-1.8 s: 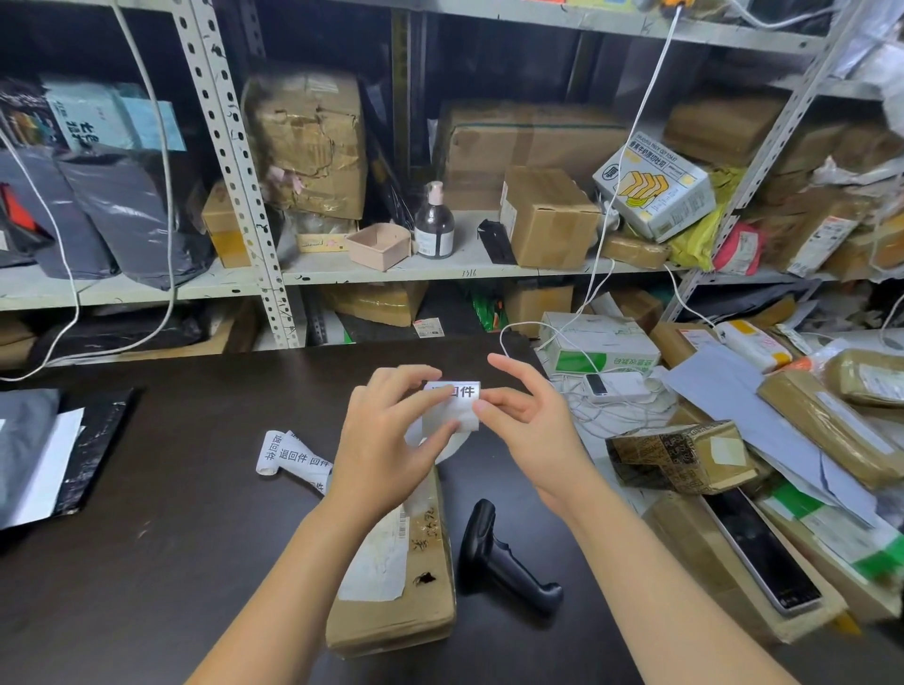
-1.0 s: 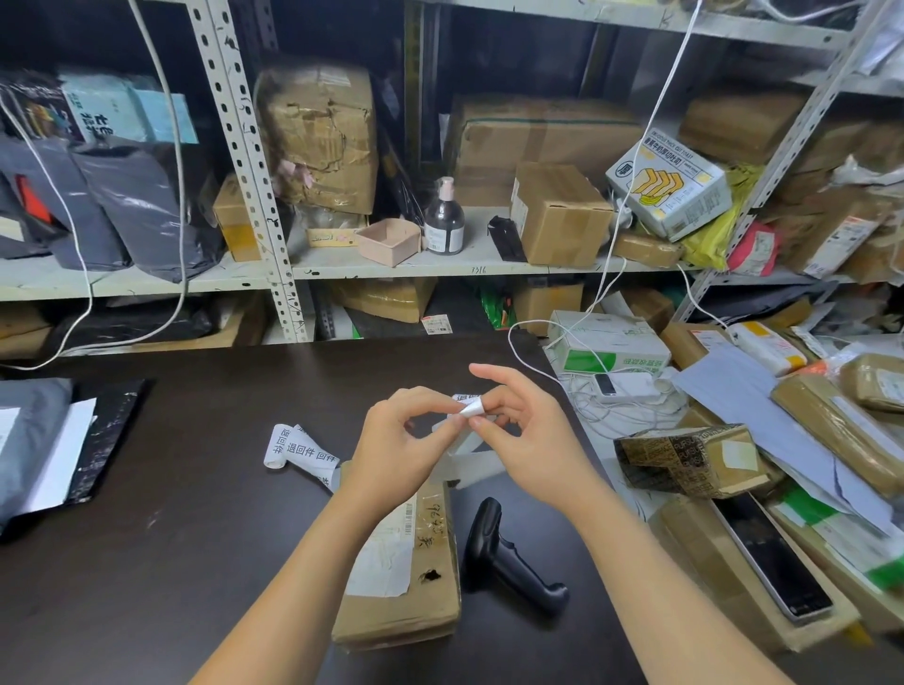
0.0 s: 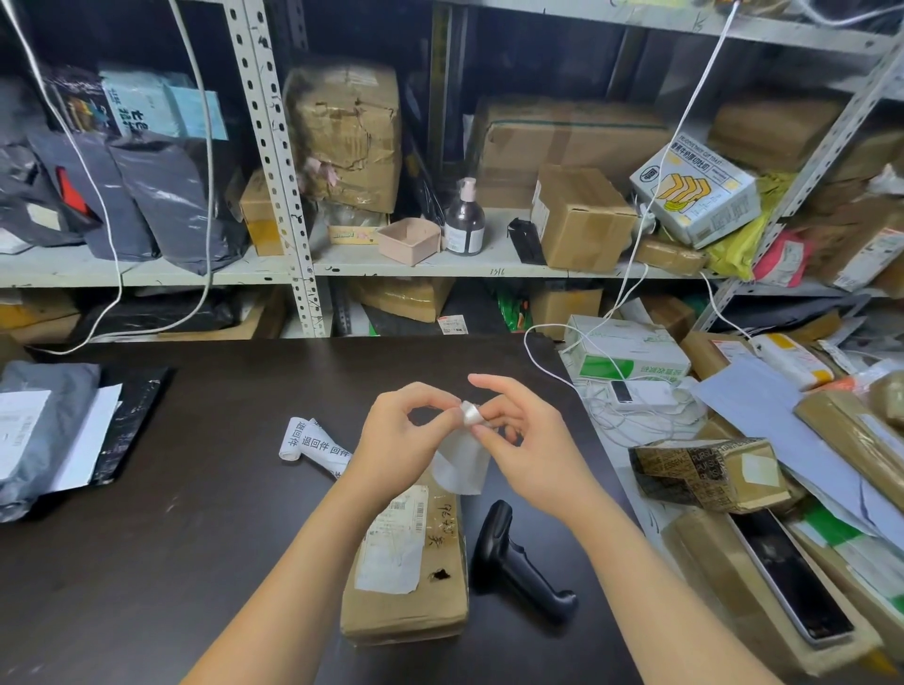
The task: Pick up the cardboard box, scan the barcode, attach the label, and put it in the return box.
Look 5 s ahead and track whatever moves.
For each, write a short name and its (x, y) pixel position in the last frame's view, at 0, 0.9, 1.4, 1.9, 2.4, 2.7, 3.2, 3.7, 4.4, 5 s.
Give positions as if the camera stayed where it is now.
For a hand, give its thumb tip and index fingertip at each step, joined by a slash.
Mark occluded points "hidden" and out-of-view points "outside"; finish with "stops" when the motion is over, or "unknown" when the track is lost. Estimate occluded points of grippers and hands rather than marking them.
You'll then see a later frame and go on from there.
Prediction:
worn brown cardboard box: (407, 558) (407, 558) (407, 558) (407, 558) (404, 544) (408, 549) outside hidden hidden hidden
white return sticker: (470, 412) (395, 434) (388, 512) (395, 551) (396, 554) (396, 560) outside hidden hidden hidden
left hand: (461, 409)/(469, 412) (393, 449)/(391, 439) (370, 497)/(363, 478) (373, 536)/(376, 528) (381, 538)/(350, 515) (380, 560)/(371, 522) outside unknown
right hand: (475, 426)/(469, 380) (410, 433)/(420, 426) (395, 508)/(398, 468) (405, 548)/(406, 526) (422, 545)/(436, 502) (427, 542)/(432, 514) outside unknown

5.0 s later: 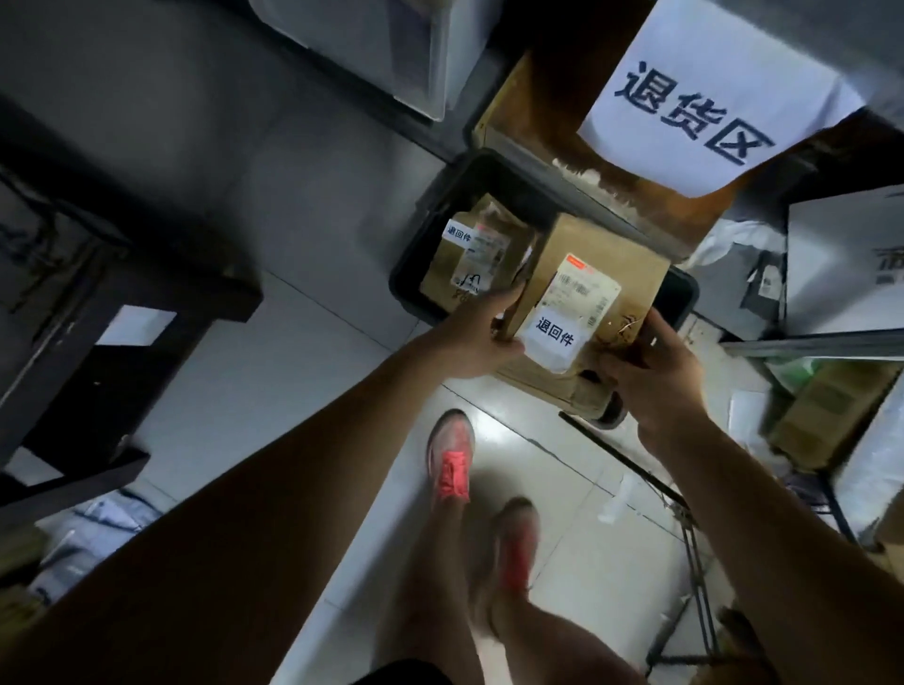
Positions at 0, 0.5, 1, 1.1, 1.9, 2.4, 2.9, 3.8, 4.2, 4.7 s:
worn brown cardboard box: (582, 311) (564, 312) (557, 310) (559, 310) (718, 386) hidden hidden hidden hidden hidden
white return sticker: (554, 332) (553, 318) (542, 324) (542, 324) (701, 371) hidden hidden hidden hidden hidden
left hand: (520, 346)/(531, 283) (533, 327)/(538, 298) (525, 333)/(528, 309) (525, 333)/(523, 316) outside unknown
right hand: (595, 369)/(621, 308) (578, 335)/(596, 310) (570, 332)/(581, 310) (572, 330)/(582, 312) outside unknown

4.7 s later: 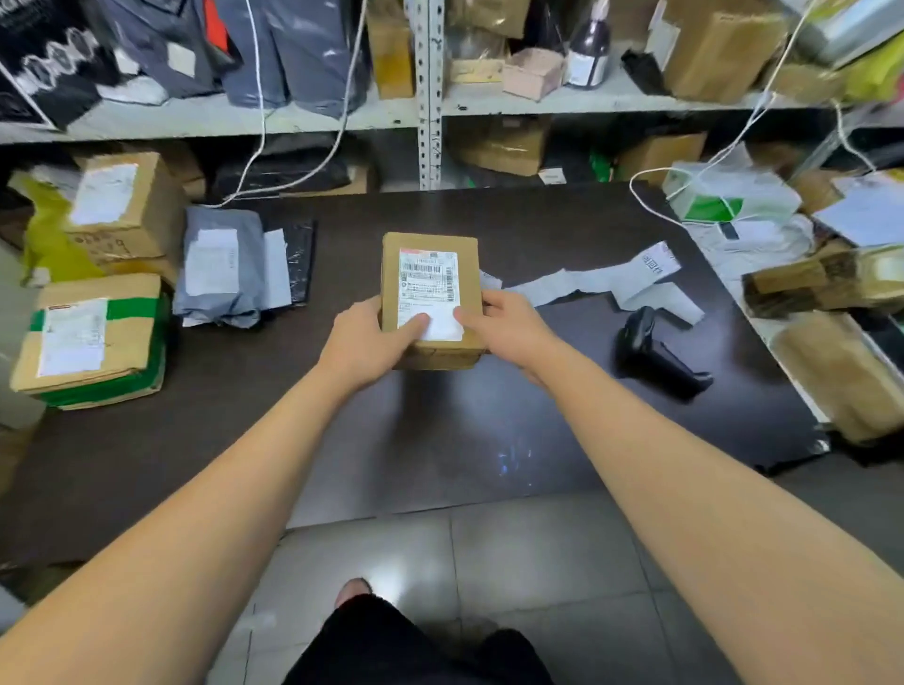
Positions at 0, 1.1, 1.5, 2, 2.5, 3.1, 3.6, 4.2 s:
small brown cardboard box: (432, 297) (542, 327) (545, 327) stops
black barcode scanner: (655, 356) (657, 350) (643, 355) (620, 306) (649, 306) (654, 305) (647, 292) (649, 317)
left hand: (424, 317)/(413, 306) (538, 355)/(514, 333) (541, 357)/(509, 334) (542, 356)/(511, 334) stops
right hand: (460, 315)/(452, 299) (636, 326)/(642, 319) (646, 364)/(656, 348) (609, 304)/(631, 313) (651, 308)/(664, 308) (658, 311)/(670, 310) (645, 302)/(666, 312) (649, 335)/(655, 333)

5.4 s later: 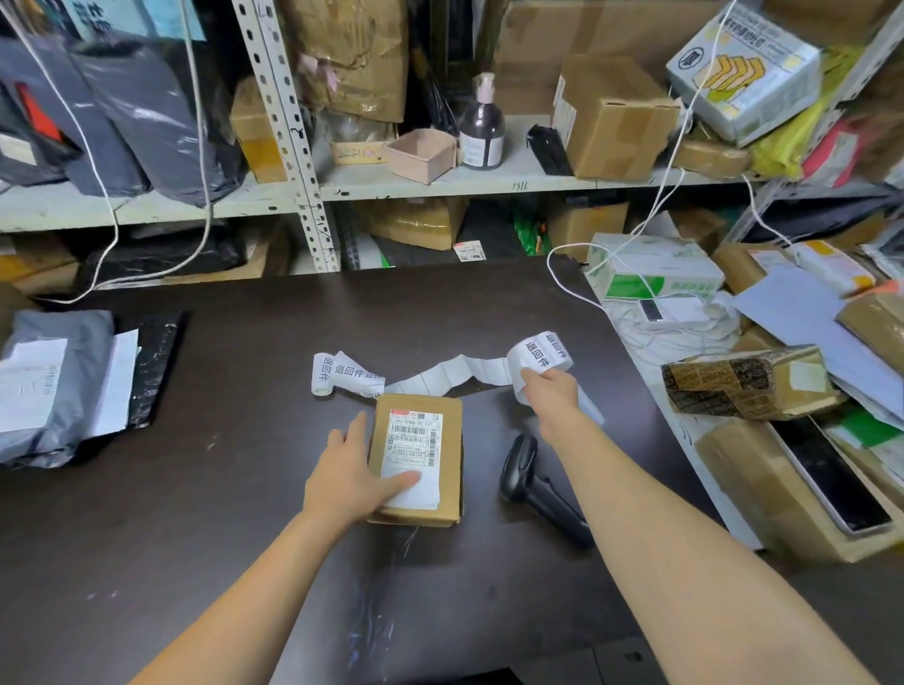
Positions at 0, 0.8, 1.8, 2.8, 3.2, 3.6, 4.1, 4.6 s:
small brown cardboard box: (417, 459) (418, 465) (418, 465) (418, 465) (418, 465) (414, 458) (341, 477) outside
long white strip of labels: (463, 370) (494, 395) (479, 362) (454, 367) stops
white return sticker: (537, 356) (501, 374) (444, 374) (414, 446) (412, 458) (414, 459) (334, 481) outside
left hand: (417, 470)/(364, 413) (498, 402)/(491, 409) (427, 375)/(421, 387) (394, 431)/(396, 409) (392, 448)/(400, 447) (399, 457)/(369, 416) (317, 487)/(313, 448) outside
right hand: (524, 375)/(524, 370) (507, 404)/(490, 408) (459, 364)/(467, 373) (428, 445)/(453, 430) (429, 452)/(428, 449) (437, 456)/(465, 439) (366, 476)/(359, 465) outside

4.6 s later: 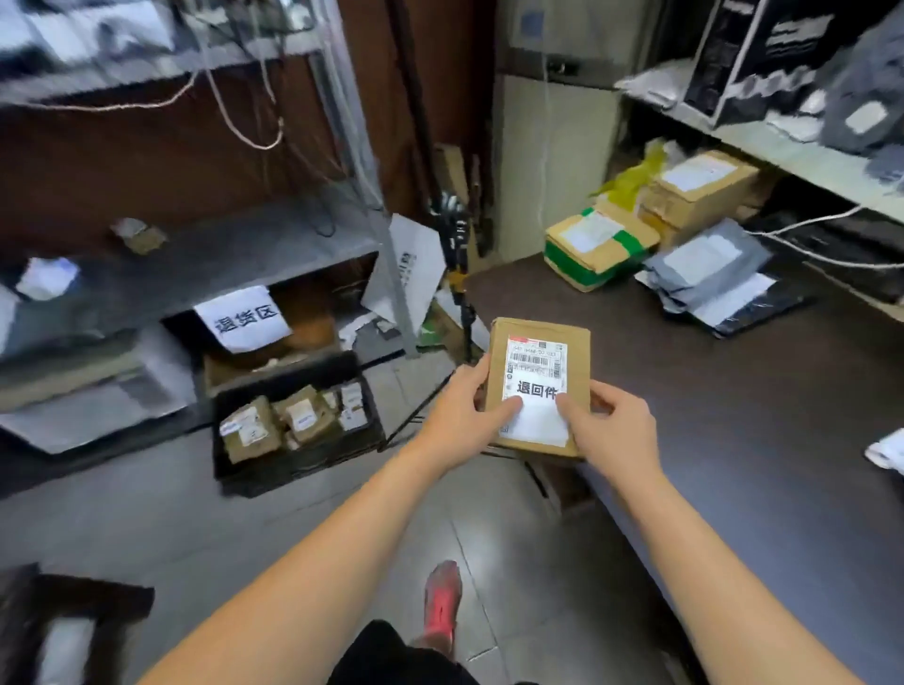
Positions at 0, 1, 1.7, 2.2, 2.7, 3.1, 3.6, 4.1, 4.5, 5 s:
small brown cardboard box: (538, 388) (191, 393) (216, 412) (226, 413) (197, 389) (197, 389) hidden hidden hidden hidden
white return sticker: (537, 390) (192, 396) (219, 420) (232, 422) (204, 397) hidden hidden hidden hidden hidden
left hand: (520, 398)/(522, 353) (181, 412)/(161, 394) (216, 434)/(199, 419) (227, 434)/(211, 423) (204, 397)/(184, 380) (201, 312)/(192, 285) (314, 278)/(321, 243) (545, 304)/(557, 264) (567, 248)/(561, 228) (581, 227)/(579, 220)
right hand: (563, 395)/(561, 388) (217, 390)/(216, 385) (229, 416)/(235, 411) (240, 420)/(249, 413) (244, 383)/(242, 367) (243, 310)/(249, 291) (361, 286)/(383, 260) (614, 340)/(648, 311) (610, 278)/(639, 272) (595, 243)/(604, 255)

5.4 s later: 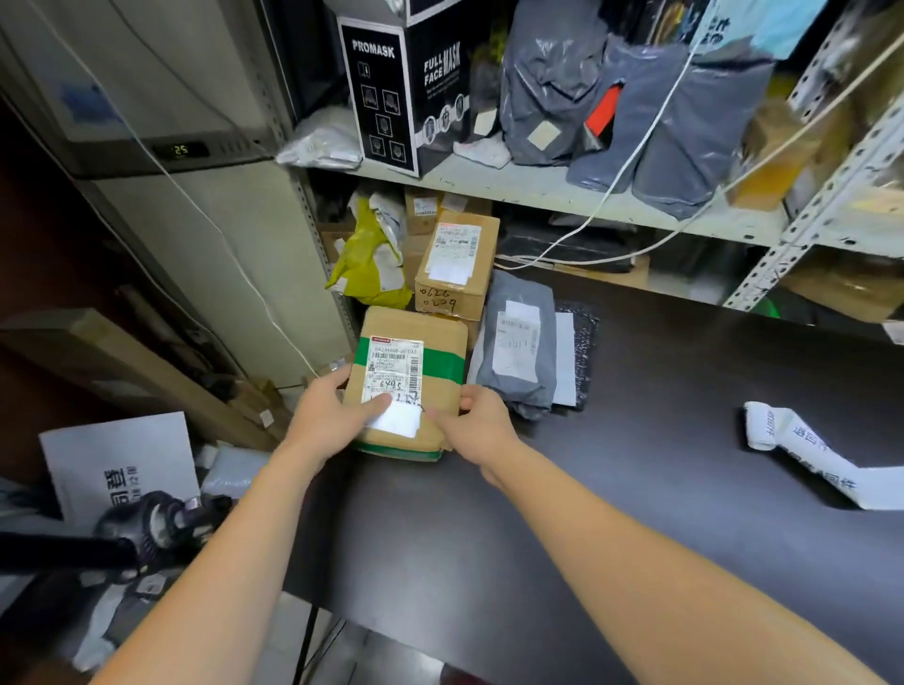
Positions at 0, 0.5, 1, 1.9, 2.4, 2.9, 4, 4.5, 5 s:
cardboard box with green tape: (407, 381) (669, 462) outside outside outside outside outside outside outside
left hand: (388, 399)/(382, 374) (676, 497)/(642, 451) outside outside/(895, 570) outside/(889, 562) outside/(892, 566) outside outside outside
right hand: (429, 412)/(432, 400) (732, 520)/(735, 502) outside outside outside outside outside outside outside

